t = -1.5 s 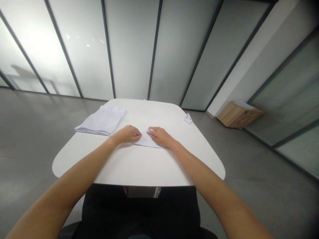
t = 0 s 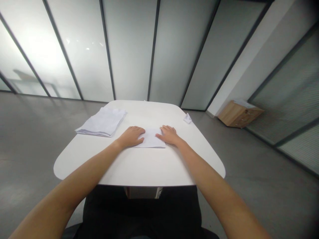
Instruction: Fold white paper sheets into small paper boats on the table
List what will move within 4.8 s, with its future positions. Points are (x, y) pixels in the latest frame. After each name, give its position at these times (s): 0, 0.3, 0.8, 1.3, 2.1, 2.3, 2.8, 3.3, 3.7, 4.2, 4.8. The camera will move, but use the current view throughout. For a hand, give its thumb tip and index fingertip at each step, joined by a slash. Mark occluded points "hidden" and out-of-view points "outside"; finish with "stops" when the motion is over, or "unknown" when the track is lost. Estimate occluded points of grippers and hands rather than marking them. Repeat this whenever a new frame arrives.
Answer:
left hand: (143, 139)/(145, 133) (143, 139)/(147, 133) (143, 139)/(147, 133) (143, 139)/(147, 132) (146, 140)/(147, 133) (146, 140)/(146, 133) (145, 141)/(146, 133) (145, 136)/(146, 136) (144, 142)/(146, 137) (143, 143)/(145, 138) (137, 135)/(137, 135)
right hand: (156, 135)/(159, 128) (156, 135)/(159, 127) (156, 137)/(151, 129) (155, 139)/(149, 138) (154, 138)/(147, 133) (155, 137)/(148, 135) (160, 137)/(155, 140) (155, 138)/(151, 138) (155, 138)/(150, 139) (150, 143)/(149, 139) (156, 137)/(152, 135)

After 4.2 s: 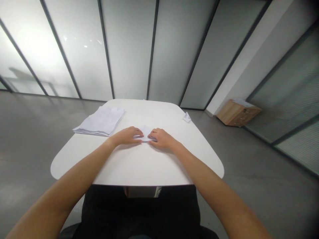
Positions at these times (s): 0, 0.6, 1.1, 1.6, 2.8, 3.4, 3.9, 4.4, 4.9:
left hand: (142, 142)/(144, 137) (136, 134)/(136, 134) (133, 134)/(137, 131) (143, 136)/(142, 135) (135, 136)/(138, 126) (136, 133)/(139, 129) (134, 132)/(139, 132) (138, 138)/(144, 135) (136, 137)/(139, 134)
right hand: (149, 142)/(148, 138) (155, 136)/(151, 134) (156, 136)/(153, 133) (147, 136)/(147, 135) (155, 137)/(154, 133) (156, 134)/(154, 131) (158, 131)/(154, 131) (154, 139)/(148, 135) (157, 137)/(152, 135)

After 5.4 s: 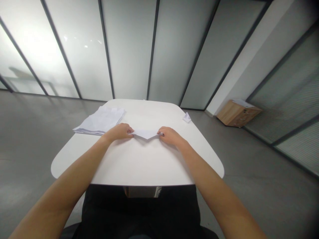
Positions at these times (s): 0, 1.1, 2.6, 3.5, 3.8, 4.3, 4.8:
left hand: (133, 136)/(134, 134) (132, 132)/(133, 128) (140, 133)/(140, 131) (138, 130)/(144, 120) (139, 131)/(143, 118) (137, 127)/(140, 123) (136, 128)/(137, 127)
right hand: (161, 136)/(158, 136) (160, 133)/(158, 130) (158, 134)/(154, 134) (154, 129)/(158, 125) (152, 130)/(154, 127) (154, 130)/(152, 126) (155, 130)/(153, 128)

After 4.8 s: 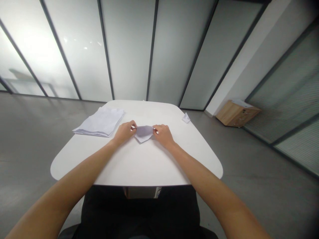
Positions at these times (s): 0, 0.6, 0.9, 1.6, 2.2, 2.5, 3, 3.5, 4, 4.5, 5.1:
left hand: (135, 129)/(136, 128) (138, 136)/(137, 134) (138, 134)/(137, 135) (144, 141)/(144, 140) (143, 141)/(143, 139) (143, 141)/(146, 141) (144, 143)/(147, 138) (143, 140)/(145, 140) (143, 143)/(145, 140) (143, 132)/(144, 134) (143, 132)/(143, 131)
right hand: (154, 130)/(152, 129) (156, 136)/(151, 135) (155, 134)/(150, 135) (146, 141)/(144, 137) (150, 138)/(146, 137) (152, 138)/(149, 136) (146, 141)/(147, 136) (150, 139)/(148, 134) (152, 138)/(149, 138) (150, 136)/(148, 137) (151, 132)/(150, 129)

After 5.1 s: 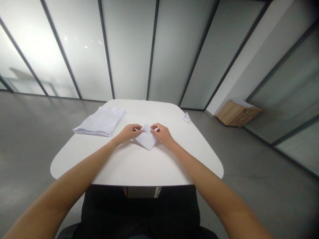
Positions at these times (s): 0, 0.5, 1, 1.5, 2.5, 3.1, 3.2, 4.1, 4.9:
left hand: (143, 131)/(144, 131) (141, 135)/(141, 134) (141, 135)/(145, 132) (140, 136)/(147, 132) (140, 136)/(143, 135) (140, 139)/(143, 135) (140, 139)/(143, 135) (141, 143)/(141, 136) (137, 134)/(141, 130)
right hand: (152, 131)/(151, 128) (147, 137)/(149, 135) (150, 134)/(150, 137) (151, 133)/(151, 135) (153, 136)/(150, 135) (151, 137)/(149, 136) (151, 138)/(148, 137) (153, 144)/(149, 137) (154, 137)/(150, 126)

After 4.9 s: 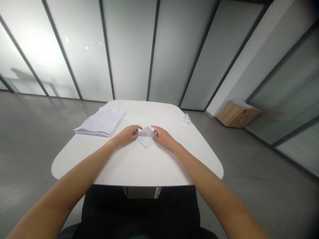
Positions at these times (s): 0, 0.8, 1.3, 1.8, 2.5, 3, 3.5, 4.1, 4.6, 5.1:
left hand: (137, 134)/(141, 130) (134, 136)/(138, 138) (143, 140)/(142, 137) (140, 141)/(139, 135) (140, 136)/(140, 134) (141, 129)/(143, 128) (139, 135)/(139, 136) (138, 136)/(139, 134) (134, 135)/(140, 133) (138, 136)/(140, 138)
right hand: (154, 137)/(151, 127) (157, 137)/(153, 137) (149, 139)/(148, 135) (152, 141)/(152, 135) (153, 141)/(152, 135) (154, 130)/(154, 132) (155, 136)/(152, 135) stops

